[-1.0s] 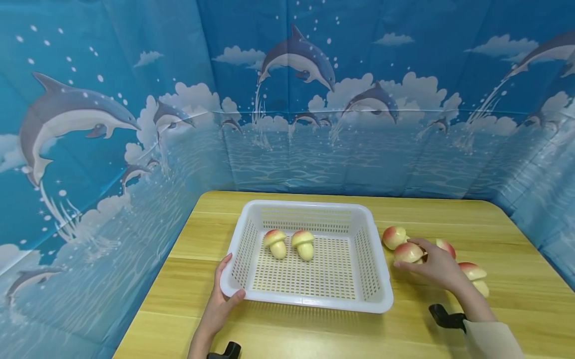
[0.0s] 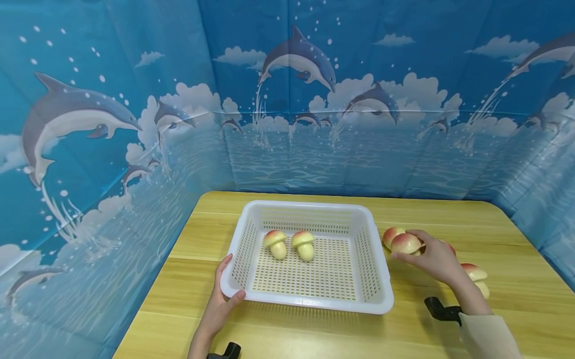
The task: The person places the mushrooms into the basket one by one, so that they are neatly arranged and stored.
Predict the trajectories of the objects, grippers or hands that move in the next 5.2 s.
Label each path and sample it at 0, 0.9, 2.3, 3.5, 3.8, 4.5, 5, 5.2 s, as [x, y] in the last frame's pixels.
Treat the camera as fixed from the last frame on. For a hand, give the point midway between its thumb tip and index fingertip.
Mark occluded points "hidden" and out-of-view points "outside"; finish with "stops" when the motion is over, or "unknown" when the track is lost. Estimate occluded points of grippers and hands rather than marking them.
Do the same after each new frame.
yellow toy mushroom with red cap: [407, 244] [404, 233] [394, 223] [376, 216] [372, 217] [360, 218] [355, 218] [353, 218]
right hand: [410, 243] [408, 229] [398, 219] [379, 214] [375, 215] [362, 217] [358, 219] [356, 219]

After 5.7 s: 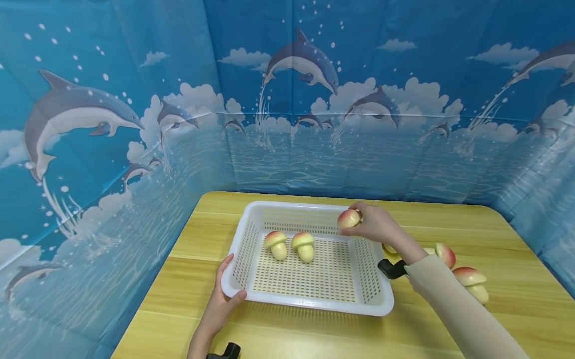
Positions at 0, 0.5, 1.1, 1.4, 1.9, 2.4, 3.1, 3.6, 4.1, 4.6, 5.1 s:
yellow toy mushroom with red cap: [350, 220] [345, 223] [344, 224] [343, 226] [341, 229] [339, 235] [338, 239] [338, 242] stops
right hand: [353, 222] [348, 225] [347, 226] [346, 227] [344, 232] [341, 236] [341, 241] [341, 243] stops

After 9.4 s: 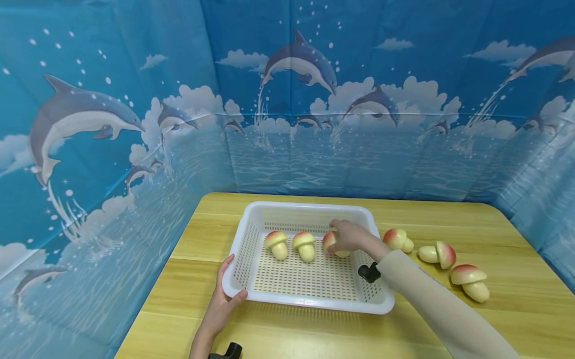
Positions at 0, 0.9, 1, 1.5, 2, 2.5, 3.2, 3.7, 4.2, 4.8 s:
right hand: [337, 238] [334, 225] [336, 223] [347, 211] [356, 204] [366, 201] [379, 203] [385, 209] [389, 216] [394, 222]

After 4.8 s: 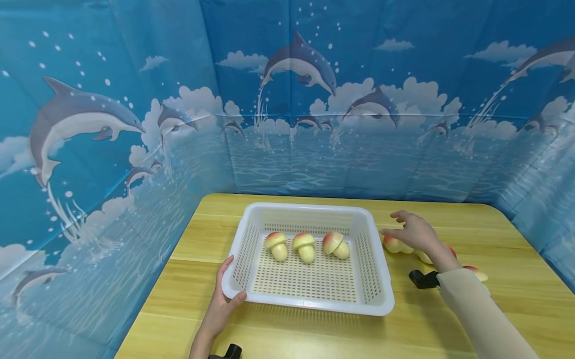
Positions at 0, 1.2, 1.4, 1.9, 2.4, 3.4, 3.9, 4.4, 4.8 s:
right hand: [394, 223] [395, 233] [396, 235] [399, 238] [400, 239] [401, 240] [400, 240] [401, 237] [402, 235]

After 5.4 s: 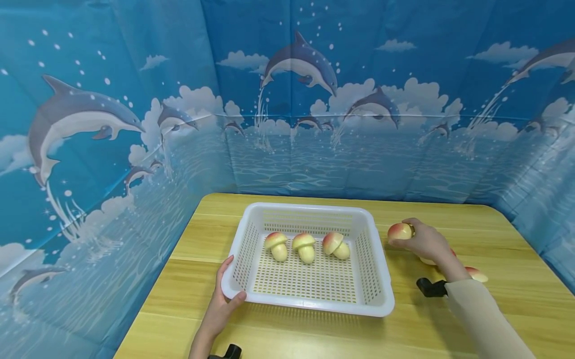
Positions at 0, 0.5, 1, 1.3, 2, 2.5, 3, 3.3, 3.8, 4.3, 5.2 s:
yellow toy mushroom with red cap: [401, 233] [402, 232] [403, 228] [402, 226] [400, 222] [397, 220] [392, 217] [388, 214] [380, 210] [368, 208] [345, 212]
right hand: [406, 233] [408, 231] [408, 226] [407, 224] [405, 219] [403, 217] [396, 214] [393, 212] [385, 209] [373, 207] [350, 212]

